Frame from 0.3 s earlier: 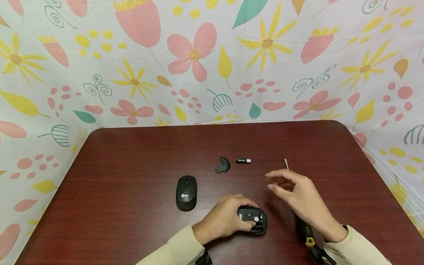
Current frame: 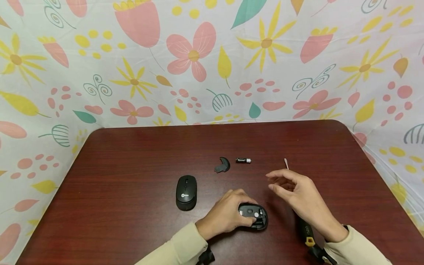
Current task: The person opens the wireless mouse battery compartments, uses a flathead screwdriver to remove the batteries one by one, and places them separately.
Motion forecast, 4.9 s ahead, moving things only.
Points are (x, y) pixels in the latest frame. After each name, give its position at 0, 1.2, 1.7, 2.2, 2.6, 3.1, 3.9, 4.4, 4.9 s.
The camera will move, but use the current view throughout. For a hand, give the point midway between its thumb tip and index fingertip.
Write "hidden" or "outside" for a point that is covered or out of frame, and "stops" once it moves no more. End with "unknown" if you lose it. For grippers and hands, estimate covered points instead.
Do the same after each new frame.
black wireless mouse: (250, 217) (251, 218) (235, 225) stops
left hand: (263, 215) (261, 210) (242, 203) (218, 199) (199, 197) (192, 195) (191, 195) (190, 194) (187, 195)
right hand: (273, 181) (271, 182) (255, 184) (225, 188) (206, 189) (196, 190) (193, 192) (192, 192) (190, 188)

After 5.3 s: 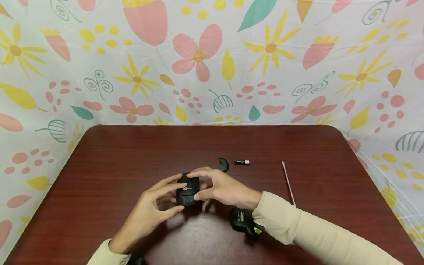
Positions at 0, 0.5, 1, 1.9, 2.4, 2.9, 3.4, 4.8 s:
black wireless mouse: (187, 189) (189, 192) (189, 191) (192, 196) (192, 196) (191, 196) (191, 196) (189, 200)
left hand: (192, 197) (192, 195) (192, 188) (195, 182) (196, 180) (196, 180) (197, 180) (196, 185)

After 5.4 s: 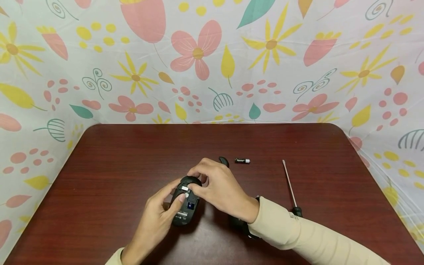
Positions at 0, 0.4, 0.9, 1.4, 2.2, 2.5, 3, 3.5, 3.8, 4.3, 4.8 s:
black wireless mouse: (185, 202) (181, 203) (169, 201) stops
curved black battery cover: (192, 182) (190, 179) (190, 170) (190, 167) (193, 169) (194, 168) stops
blue battery: (191, 205) (187, 201) (175, 195) stops
left hand: (193, 187) (188, 186) (174, 184) (176, 185) (178, 186) stops
right hand: (196, 182) (194, 176) (196, 162) (197, 161) (203, 163) (205, 163) (201, 162) (218, 167) (241, 173) (266, 182) (288, 189)

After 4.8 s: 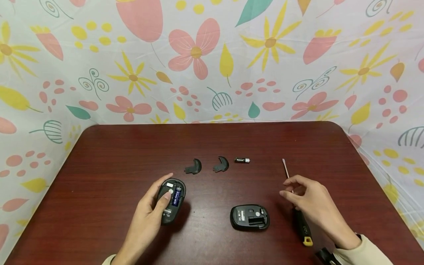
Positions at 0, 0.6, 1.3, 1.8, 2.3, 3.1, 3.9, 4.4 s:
black wireless mouse: (171, 201) (174, 201) (177, 201) (177, 201) (180, 199) (185, 195) stops
screwdriver with black and yellow handle: (295, 204) (295, 204) (296, 203) (299, 202) (292, 206) (262, 212) (251, 217) (250, 220)
blue battery: (177, 197) (182, 198) (185, 199) (185, 199) (187, 198) (193, 194) stops
left hand: (178, 183) (183, 182) (186, 184) (187, 183) (190, 182) (197, 179) (200, 180) (201, 182)
right hand: (288, 189) (299, 196) (299, 200) (304, 199) (290, 199) (272, 222) (264, 228) (261, 229)

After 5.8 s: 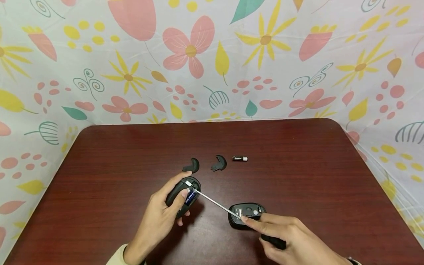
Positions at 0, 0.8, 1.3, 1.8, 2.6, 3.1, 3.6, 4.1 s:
screwdriver with black and yellow handle: (242, 219) (258, 205) (276, 195) (286, 194) (294, 193) (294, 192) (293, 191) (294, 194)
right hand: (258, 230) (274, 219) (287, 204) (295, 199) (300, 193) (298, 192) (295, 188) (271, 188)

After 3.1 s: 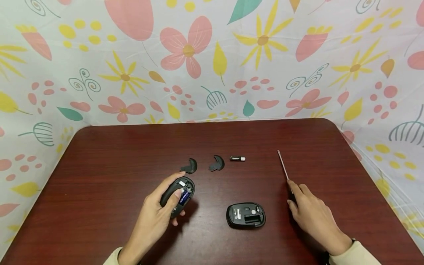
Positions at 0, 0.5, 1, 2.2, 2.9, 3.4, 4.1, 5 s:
black wireless mouse: (178, 197) (179, 196) (182, 199) (193, 206) stops
blue battery: (185, 197) (186, 197) (190, 200) (200, 209) (201, 208) (201, 208) (200, 208) (203, 207)
left hand: (190, 183) (191, 183) (196, 184) (208, 190) stops
right hand: (295, 191) (292, 188) (269, 187) (214, 204) (213, 202) (213, 203) (211, 207) (215, 205)

